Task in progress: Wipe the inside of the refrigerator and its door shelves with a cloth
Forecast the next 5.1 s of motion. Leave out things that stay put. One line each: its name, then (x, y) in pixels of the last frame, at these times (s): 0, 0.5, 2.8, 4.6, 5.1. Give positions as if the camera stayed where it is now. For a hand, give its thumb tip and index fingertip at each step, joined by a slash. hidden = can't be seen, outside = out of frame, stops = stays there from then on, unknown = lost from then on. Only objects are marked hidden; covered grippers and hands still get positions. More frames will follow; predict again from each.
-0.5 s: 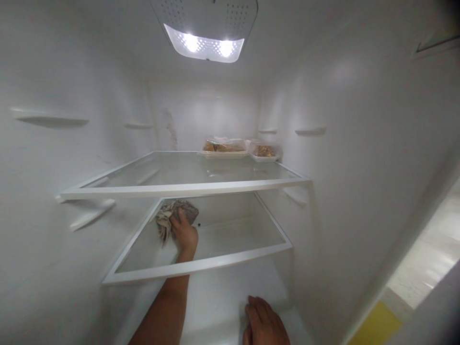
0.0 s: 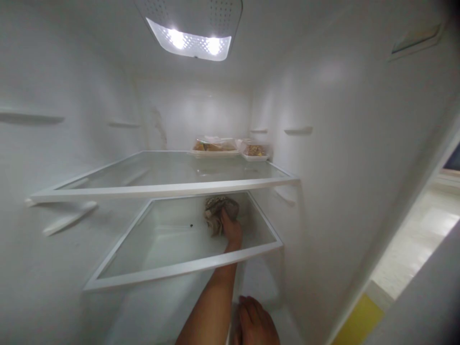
gray-brown and beige cloth: (208, 222) (251, 227) (273, 275) (258, 243) (259, 278)
right hand: (244, 327)/(236, 306) (251, 325)/(243, 299) (265, 279)/(256, 267) (242, 240)/(239, 244) (269, 269)/(247, 262)

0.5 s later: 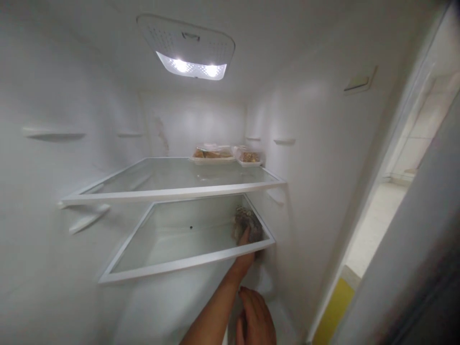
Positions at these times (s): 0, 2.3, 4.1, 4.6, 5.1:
gray-brown and beige cloth: (247, 227) (266, 270) (254, 242) (254, 273) (226, 246)
left hand: (253, 242)/(250, 224) (162, 325)/(176, 313) (138, 343)/(150, 341) stops
right hand: (246, 315)/(239, 292) (259, 274)/(252, 264) (238, 240)/(236, 243) (263, 264)/(243, 259) (248, 241)/(224, 232)

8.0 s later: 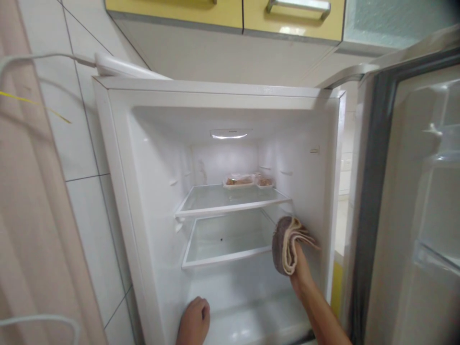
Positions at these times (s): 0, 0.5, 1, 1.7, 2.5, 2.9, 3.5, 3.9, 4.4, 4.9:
gray-brown and beige cloth: (289, 244) (250, 245) (250, 243) (217, 251) (260, 238) (257, 239) (205, 243) (207, 225) (259, 220) (225, 221)
left hand: (204, 305)/(208, 317) (203, 310)/(211, 313) (258, 252)/(260, 244) (232, 262)/(229, 241) (285, 249)/(275, 232) (273, 253)/(268, 232) (211, 256)/(214, 239) (217, 230)/(216, 220) (272, 228)/(267, 217) (237, 227)/(234, 216)
right hand: (290, 239)/(280, 229) (227, 254)/(231, 240) (289, 291)/(283, 290) (285, 290)/(281, 285) (285, 289)/(282, 281) (285, 290)/(282, 283) (284, 290)/(280, 289) stops

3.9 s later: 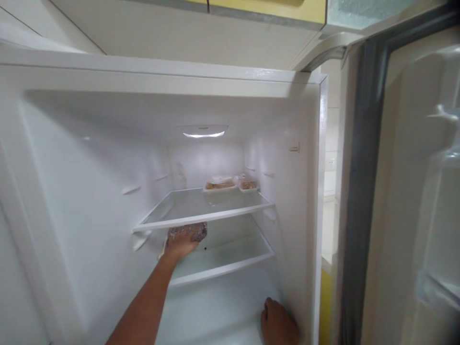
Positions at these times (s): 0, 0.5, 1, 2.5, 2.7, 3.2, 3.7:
gray-brown and beige cloth: (185, 236) (243, 228) (206, 230) (243, 227) (226, 231) (182, 250) (242, 237)
left hand: (195, 242)/(195, 229) (257, 236)/(253, 223) (218, 237)/(217, 224) (257, 236)/(253, 223) (239, 238)/(236, 226) (193, 264)/(194, 245) (241, 235)/(247, 231)

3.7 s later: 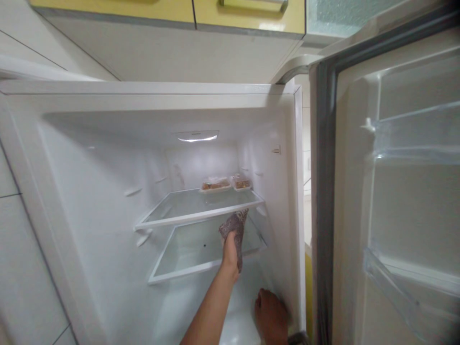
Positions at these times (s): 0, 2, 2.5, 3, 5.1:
gray-brown and beige cloth: (235, 233) (257, 213) (259, 215) (261, 218) hidden
left hand: (234, 231)/(240, 227) (194, 293)/(197, 270) (197, 285)/(196, 271) (193, 294)/(196, 270) (182, 292)/(187, 274)
right hand: (262, 298)/(259, 295) (247, 213)/(242, 210) unknown

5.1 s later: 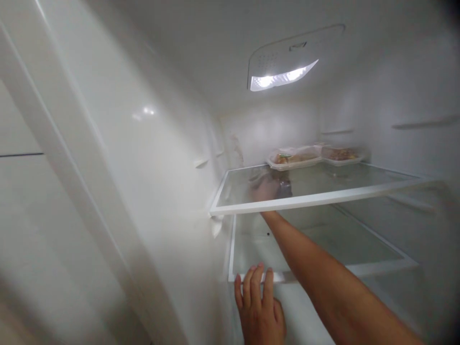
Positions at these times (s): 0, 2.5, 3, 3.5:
gray-brown and beige cloth: hidden (235, 233) (236, 233) (225, 218)
left hand: (268, 293)/(273, 271) (270, 310)/(271, 273) unknown

